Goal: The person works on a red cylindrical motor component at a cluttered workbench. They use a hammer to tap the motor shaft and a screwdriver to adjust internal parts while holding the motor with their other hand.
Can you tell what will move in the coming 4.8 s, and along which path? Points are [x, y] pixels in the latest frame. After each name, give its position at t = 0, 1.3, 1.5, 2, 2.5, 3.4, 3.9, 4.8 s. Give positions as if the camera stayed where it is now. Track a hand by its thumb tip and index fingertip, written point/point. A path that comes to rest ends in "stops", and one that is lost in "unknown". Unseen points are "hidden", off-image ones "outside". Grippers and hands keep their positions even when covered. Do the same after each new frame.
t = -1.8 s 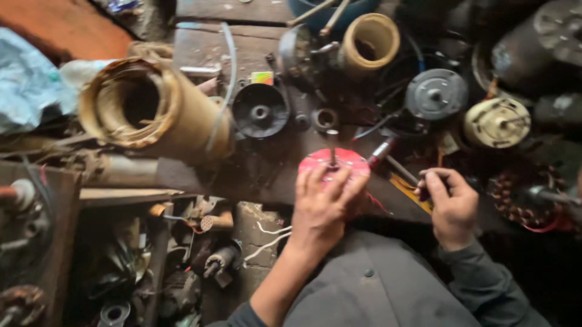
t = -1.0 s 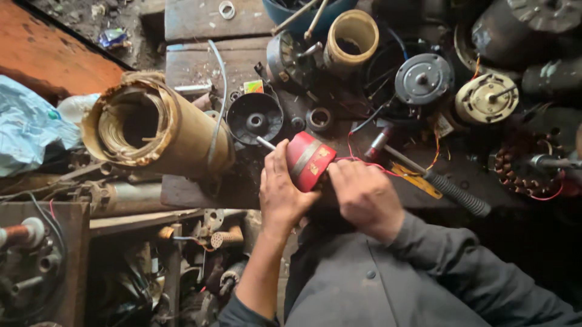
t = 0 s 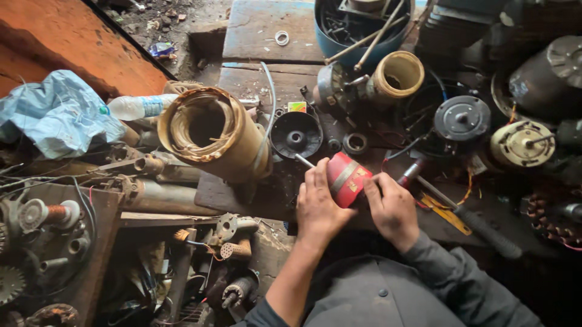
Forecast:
long thin bolt: hidden hidden hidden hidden hidden [395, 208] [416, 219] [399, 201]
left hand: [354, 209]/[324, 157] [351, 212]/[321, 159] [353, 214]/[323, 158] [283, 203]/[261, 189] [289, 200]/[283, 198] [400, 214]/[389, 193] [414, 234]/[426, 216] [415, 208]/[415, 201]
right hand: [367, 181]/[371, 188] [368, 179]/[368, 194] [368, 185]/[370, 195] [421, 212]/[423, 214] [426, 205]/[429, 206] [416, 217]/[408, 213] [416, 242]/[411, 232] [423, 230]/[417, 225]

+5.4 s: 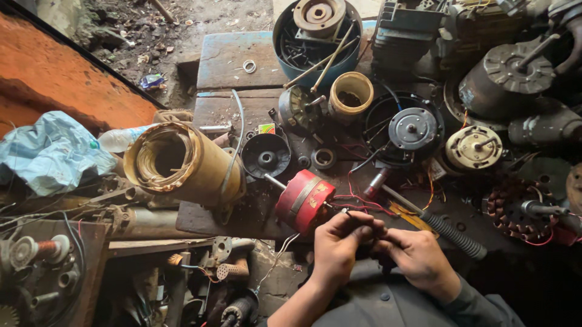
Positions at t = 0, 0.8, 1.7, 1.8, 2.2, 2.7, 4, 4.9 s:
red cylindrical motor with wires: [305, 201] [305, 201] [305, 201] [303, 203] [330, 208] [338, 211] [357, 208] [350, 209]
long thin bolt: [351, 216] [350, 216] [265, 216] [258, 209] [272, 205] [295, 204] [312, 214] [338, 213]
left hand: [368, 226]/[371, 218] [362, 224]/[359, 218] [266, 214]/[273, 216] [260, 211]/[268, 213] [275, 208]/[280, 205] [288, 201]/[292, 194] [313, 215]/[311, 201] [327, 217]/[331, 209]
right hand: [382, 244]/[374, 240] [378, 244]/[376, 238] [339, 195]/[329, 192] [304, 179]/[294, 169] [338, 192]/[329, 186] [348, 200]/[346, 200] [394, 159]/[387, 165] [349, 186]/[341, 191]

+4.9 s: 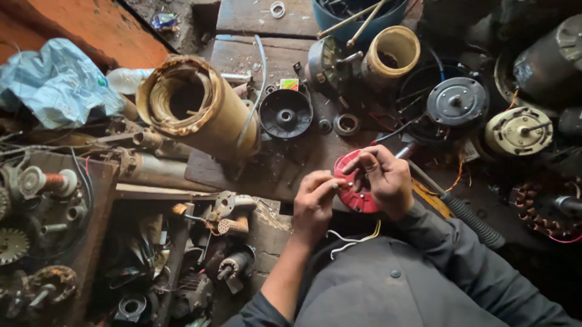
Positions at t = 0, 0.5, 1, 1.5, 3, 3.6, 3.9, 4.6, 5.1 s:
red cylindrical motor with wires: [362, 182] [366, 188] [378, 189] [357, 187] [381, 175] [383, 171] stops
left hand: [336, 186]/[342, 179] [341, 189]/[336, 178] [377, 204]/[349, 174] [370, 199]/[339, 176] [372, 201]/[356, 151] [375, 195]/[358, 145] stops
right hand: [366, 157]/[356, 161] [382, 165]/[374, 167] [423, 163]/[407, 173] [406, 151]/[391, 162] [421, 168]/[420, 171] [428, 161]/[414, 176] [427, 163]/[412, 169] [424, 169]/[419, 168] [428, 170]/[423, 162]

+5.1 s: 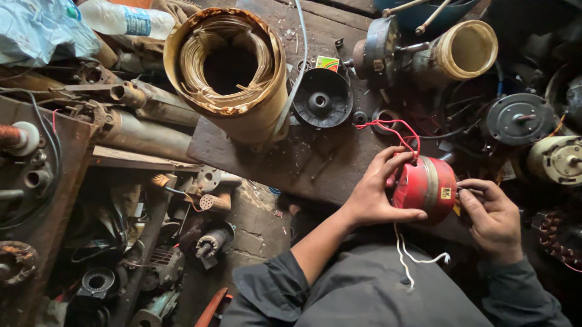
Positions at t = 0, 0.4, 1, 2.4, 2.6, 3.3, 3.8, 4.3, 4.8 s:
red cylindrical motor with wires: [425, 189] [423, 190] [424, 189] [461, 201] stops
left hand: [420, 218]/[411, 157] [419, 218]/[407, 155] [416, 218]/[413, 153] [459, 244]/[460, 160] [457, 242]/[458, 158] [457, 237]/[462, 158] [462, 237]/[455, 156] [457, 233]/[455, 155] [457, 232]/[453, 155]
right hand: [467, 196]/[462, 185] [463, 196]/[462, 185] [466, 186]/[454, 191] [496, 183]/[470, 182] [490, 188]/[477, 190] [490, 186]/[477, 189] [487, 191]/[473, 192] [491, 190]/[471, 191] [489, 184]/[478, 192]

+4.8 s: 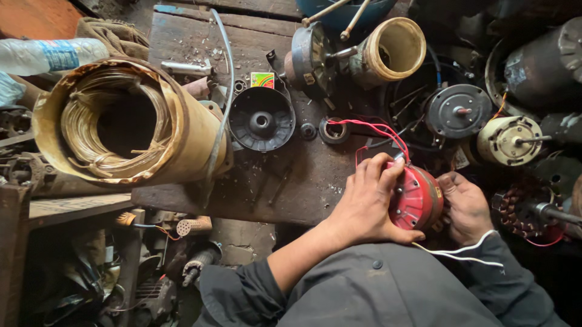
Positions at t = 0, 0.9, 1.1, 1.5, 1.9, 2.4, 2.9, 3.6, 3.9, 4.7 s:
left hand: [417, 238]/[400, 159] [423, 231]/[392, 155] [422, 232]/[394, 156] [419, 234]/[393, 158] [414, 234]/[396, 159] [417, 231]/[396, 157] [415, 229]/[395, 155] [423, 222]/[386, 154] [421, 224]/[390, 158] [420, 232]/[399, 164]
right hand: [446, 175]/[438, 184] [442, 178]/[419, 182] [442, 178]/[419, 183] [444, 186]/[428, 185] [444, 180]/[434, 188] [447, 176]/[427, 182] [438, 169]/[412, 176] [435, 174]/[412, 175] [436, 185]/[419, 192] [440, 179]/[427, 197]

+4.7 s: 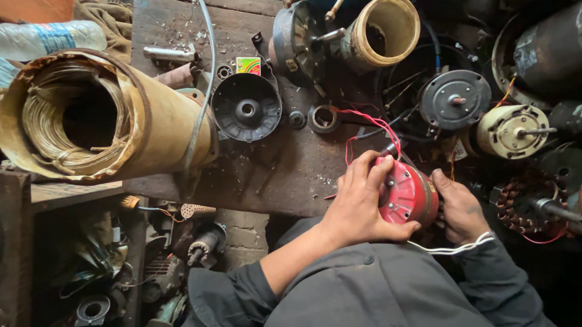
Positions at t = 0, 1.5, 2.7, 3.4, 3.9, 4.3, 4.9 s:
left hand: [410, 230]/[389, 158] [405, 229]/[381, 160] [408, 216]/[372, 153] [403, 223]/[381, 156] [403, 225]/[382, 157] [401, 228]/[383, 157] [399, 231]/[382, 158]

